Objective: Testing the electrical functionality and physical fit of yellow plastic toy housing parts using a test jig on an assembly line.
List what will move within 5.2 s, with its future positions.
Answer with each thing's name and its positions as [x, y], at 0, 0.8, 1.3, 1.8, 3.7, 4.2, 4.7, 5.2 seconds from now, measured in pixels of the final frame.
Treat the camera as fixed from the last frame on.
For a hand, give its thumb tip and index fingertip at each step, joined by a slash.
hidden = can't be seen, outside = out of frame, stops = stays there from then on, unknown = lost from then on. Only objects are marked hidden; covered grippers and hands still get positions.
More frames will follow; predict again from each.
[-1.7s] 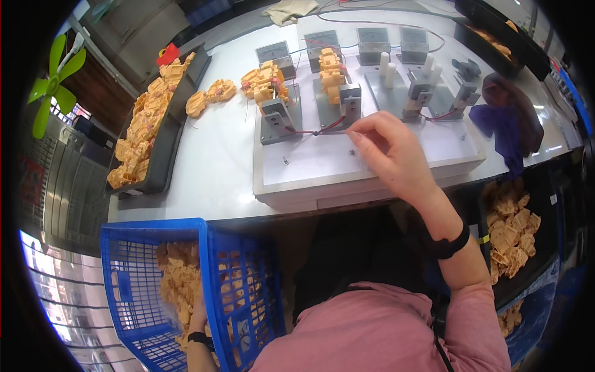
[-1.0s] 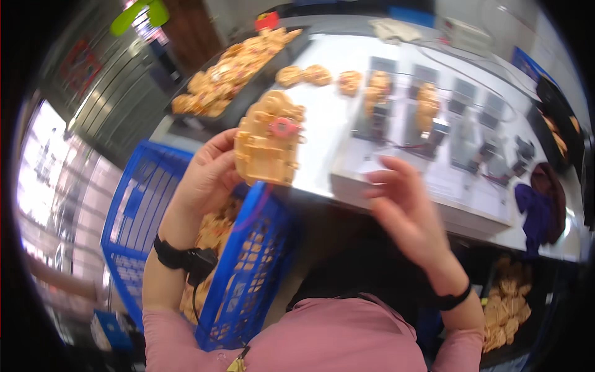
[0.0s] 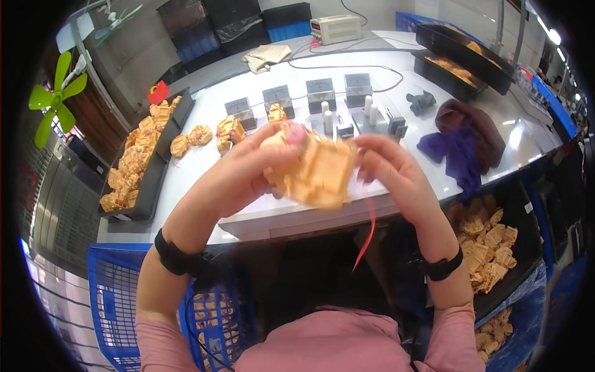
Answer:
yellow plastic toy housing with red wire: [311, 167] [291, 79] [324, 102] [331, 118] stops
left hand: [295, 140]/[303, 128] [279, 59]/[288, 74] [333, 106]/[323, 90] [318, 115]/[318, 92] [246, 199]/[245, 194] unknown
right hand: [362, 161]/[351, 145] [345, 155]/[347, 137] [347, 162]/[350, 147] [358, 153]/[359, 136] [215, 349]/[190, 328] [224, 349]/[209, 335] [196, 342]/[180, 326] outside

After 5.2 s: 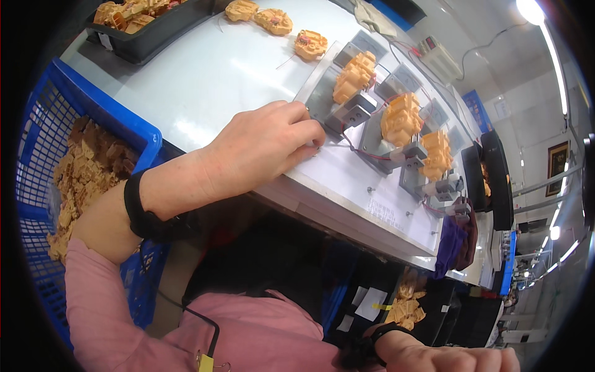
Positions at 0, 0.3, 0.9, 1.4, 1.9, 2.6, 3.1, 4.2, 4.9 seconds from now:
left hand: [308, 151]/[311, 142] [308, 151]/[312, 142] [300, 148]/[305, 143] [297, 149]/[300, 142] [297, 148]/[297, 139] [277, 129]/[276, 127] [275, 125]/[274, 123] stops

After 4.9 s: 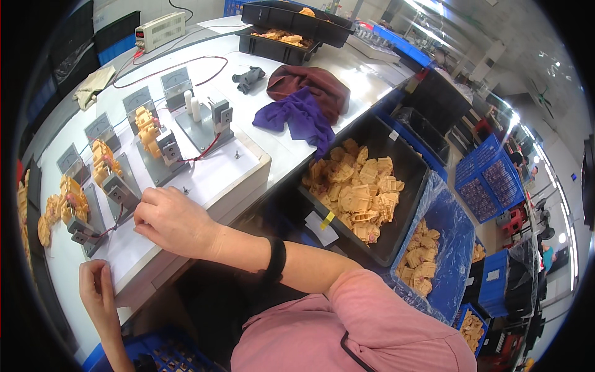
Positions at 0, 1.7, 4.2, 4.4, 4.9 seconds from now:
left hand: [102, 269]/[102, 268] [102, 266]/[101, 266] [101, 270]/[101, 270] [113, 263]/[109, 263] [112, 265]/[109, 264]
right hand: [140, 229]/[144, 224] [141, 231]/[144, 225] [140, 231]/[142, 226] [153, 226]/[153, 220] [151, 227]/[152, 222]

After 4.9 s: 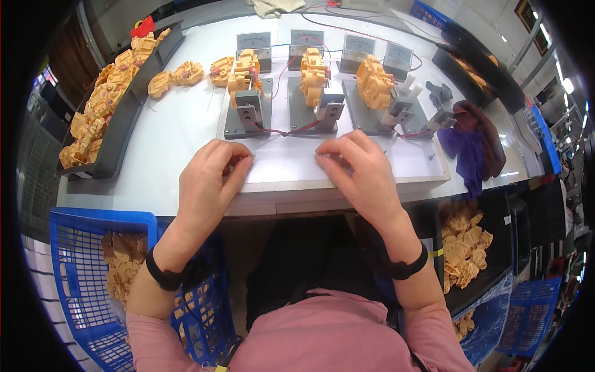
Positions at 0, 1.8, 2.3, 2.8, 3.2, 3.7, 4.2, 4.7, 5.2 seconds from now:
right hand: [324, 159]/[327, 156] [387, 158]/[389, 153] [388, 158]/[390, 153] [391, 156]/[391, 151] [390, 151]/[390, 145] [333, 150]/[332, 145] [330, 153]/[332, 149] [325, 160]/[330, 157] [325, 165]/[329, 160]

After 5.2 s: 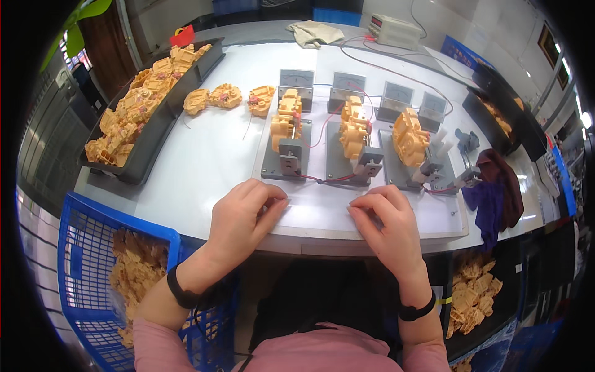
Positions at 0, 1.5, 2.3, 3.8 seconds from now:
yellow plastic toy housing: [287, 119] [287, 119] [253, 109] hidden
left hand: [281, 203]/[278, 198] [280, 113]/[267, 102] [259, 102]/[259, 89] [276, 217]/[277, 208]
right hand: [354, 212]/[358, 208] [295, 201]/[312, 153] [246, 189]/[254, 147] [462, 224]/[460, 215]

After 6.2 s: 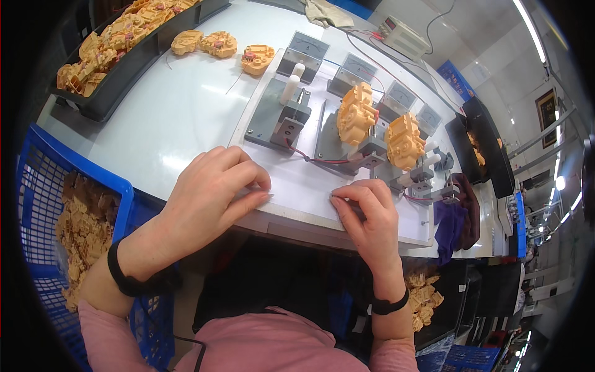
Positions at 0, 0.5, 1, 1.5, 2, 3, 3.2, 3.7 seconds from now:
yellow plastic toy housing: [357, 113] [357, 113] [357, 113] [357, 113] [357, 113] [357, 113] [361, 109] [404, 61]
left hand: [260, 196]/[257, 188] [258, 195]/[257, 187] [259, 195]/[257, 187] [255, 195]/[253, 188] [254, 194]/[252, 185] [312, 130]/[334, 106] [329, 116]/[361, 109] [358, 60]/[407, 57]
right hand: [333, 202]/[340, 195] [334, 202]/[340, 195] [334, 202]/[340, 195] [334, 201]/[339, 195] [331, 198]/[338, 196] [330, 185]/[340, 174] [342, 165]/[364, 143] [339, 167]/[383, 144]

